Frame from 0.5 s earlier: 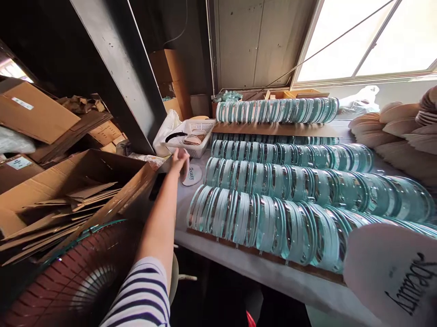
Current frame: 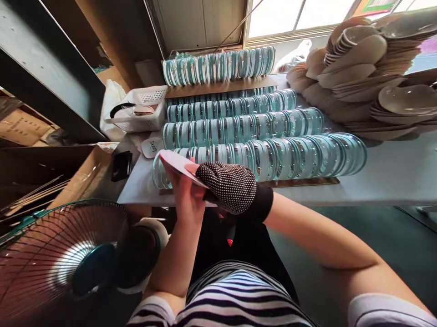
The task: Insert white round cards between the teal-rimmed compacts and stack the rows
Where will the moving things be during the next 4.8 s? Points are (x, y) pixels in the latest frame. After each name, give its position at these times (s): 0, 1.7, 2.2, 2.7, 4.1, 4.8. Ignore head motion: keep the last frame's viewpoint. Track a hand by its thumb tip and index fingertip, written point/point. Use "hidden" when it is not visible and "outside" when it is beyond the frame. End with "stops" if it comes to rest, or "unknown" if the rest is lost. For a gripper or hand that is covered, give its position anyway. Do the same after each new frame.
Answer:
stack of white round cards: (183, 168) hidden hidden (296, 224) (366, 117) (360, 122)

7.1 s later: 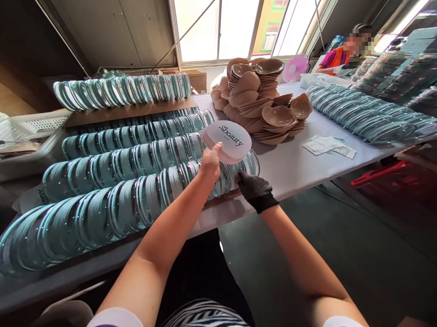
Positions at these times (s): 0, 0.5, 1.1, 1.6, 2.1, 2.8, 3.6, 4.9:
stack of white round cards: (227, 141) (222, 140) (204, 135) (203, 136) (204, 140) (196, 149) (184, 140) (185, 142)
white round printed card: hidden (229, 140) (238, 196) (225, 179) (219, 178) hidden hidden hidden
white round printed card: hidden hidden hidden hidden hidden (205, 148) (207, 183) hidden
left hand: (220, 141)/(220, 135) (222, 144)/(221, 142) (197, 139)/(196, 135) (197, 142)/(197, 138) (199, 143)/(200, 140) (198, 157)/(200, 156) (178, 146)/(176, 144) (183, 147)/(185, 146)
right hand: (236, 176)/(234, 178) (249, 146)/(252, 132) (248, 201)/(248, 195) (236, 179)/(237, 179) (223, 179)/(223, 181) (217, 160)/(222, 142) (210, 196)/(214, 190) (220, 160)/(219, 155)

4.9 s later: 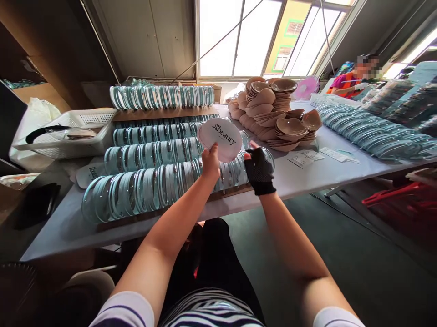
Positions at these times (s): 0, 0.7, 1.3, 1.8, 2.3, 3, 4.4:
stack of white round cards: (220, 139) (197, 138) (197, 140) (195, 140) (196, 141) (195, 139) (182, 141)
white round printed card: hidden (229, 195) (223, 191) (212, 183) (212, 176) hidden hidden
left hand: (219, 142)/(218, 142) (191, 142)/(188, 137) (190, 143)/(188, 139) (190, 143)/(188, 140) (190, 144)/(189, 142) (190, 144)/(189, 141) (177, 146)/(177, 141)
right hand: (247, 155)/(245, 152) (238, 202)/(235, 191) (229, 192)/(229, 183) (223, 187)/(222, 188) (212, 184)/(213, 186) (204, 173)/(208, 183) (207, 200)/(208, 190)

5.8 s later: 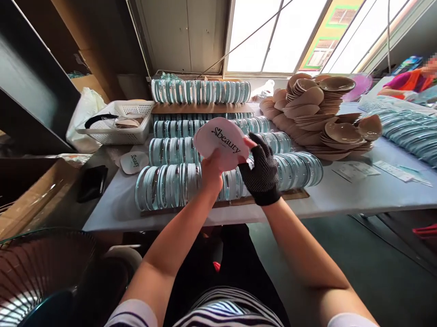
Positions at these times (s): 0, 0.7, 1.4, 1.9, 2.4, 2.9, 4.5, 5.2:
stack of white round cards: (217, 143) (198, 140) (194, 140) (195, 140) (196, 140) (192, 142) (166, 139) (167, 140)
white round printed card: (225, 143) (219, 194) (211, 183) hidden hidden hidden hidden hidden
white round printed card: hidden hidden hidden hidden hidden (200, 142) (196, 187) hidden
left hand: (220, 149)/(221, 146) (193, 142)/(190, 136) (190, 142)/(187, 137) (192, 144)/(188, 137) (194, 144)/(191, 138) (194, 148)/(194, 143) (161, 141)/(163, 137) (163, 145)/(160, 137)
right hand: (236, 156)/(239, 138) (224, 206)/(223, 192) (218, 185)/(218, 186) (208, 187)/(204, 185) (211, 185)/(215, 190) (212, 153)/(213, 129) (198, 191)/(197, 191) (190, 186)/(191, 193)

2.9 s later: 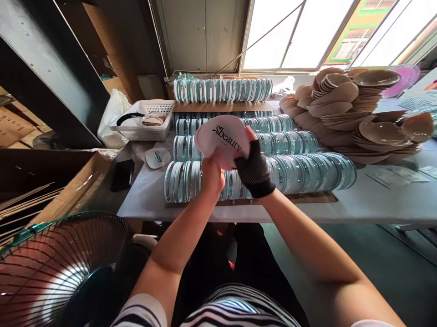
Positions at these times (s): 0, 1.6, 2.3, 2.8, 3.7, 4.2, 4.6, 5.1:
stack of white round cards: (218, 141) (191, 138) (192, 139) (193, 144) (171, 140) (145, 141) (152, 145) (161, 150)
white round printed card: (227, 141) (217, 186) hidden hidden hidden hidden hidden hidden
white round printed card: hidden hidden hidden (199, 144) (207, 202) (199, 187) stops
left hand: (221, 147)/(220, 142) (187, 140)/(187, 136) (189, 144)/(186, 136) (192, 150)/(192, 144) (163, 141)/(164, 135) (146, 147)/(145, 139) unknown
right hand: (239, 152)/(242, 129) (220, 190)/(218, 189) (214, 184)/(215, 191) (214, 155)/(218, 136) (218, 211)/(218, 182) (198, 196)/(206, 183) (210, 187)/(210, 187) (207, 185)/(206, 187)

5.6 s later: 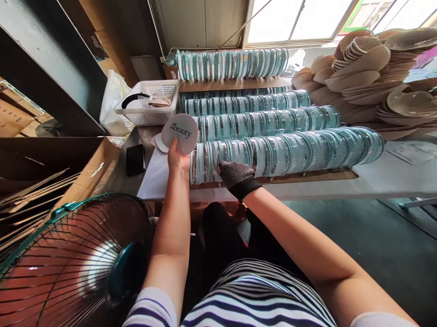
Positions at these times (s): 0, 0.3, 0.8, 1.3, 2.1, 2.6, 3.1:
stack of white round cards: (180, 134) (176, 134) (181, 141) (182, 140) (173, 136) (165, 135) (160, 161)
white round printed card: hidden hidden hidden hidden (184, 134) (220, 118) (214, 180)
left hand: (175, 137)/(174, 130) (173, 139)/(173, 134) (177, 145)/(176, 139) (177, 143)/(174, 137) (179, 142)/(175, 138) (161, 138)/(159, 131) (161, 159)/(140, 156)
right hand: (222, 170)/(221, 172) (222, 171)/(219, 173) (208, 166)/(213, 165) (214, 165)/(211, 164) (206, 145)/(207, 118) (232, 139)/(235, 113) (223, 186)/(217, 159)

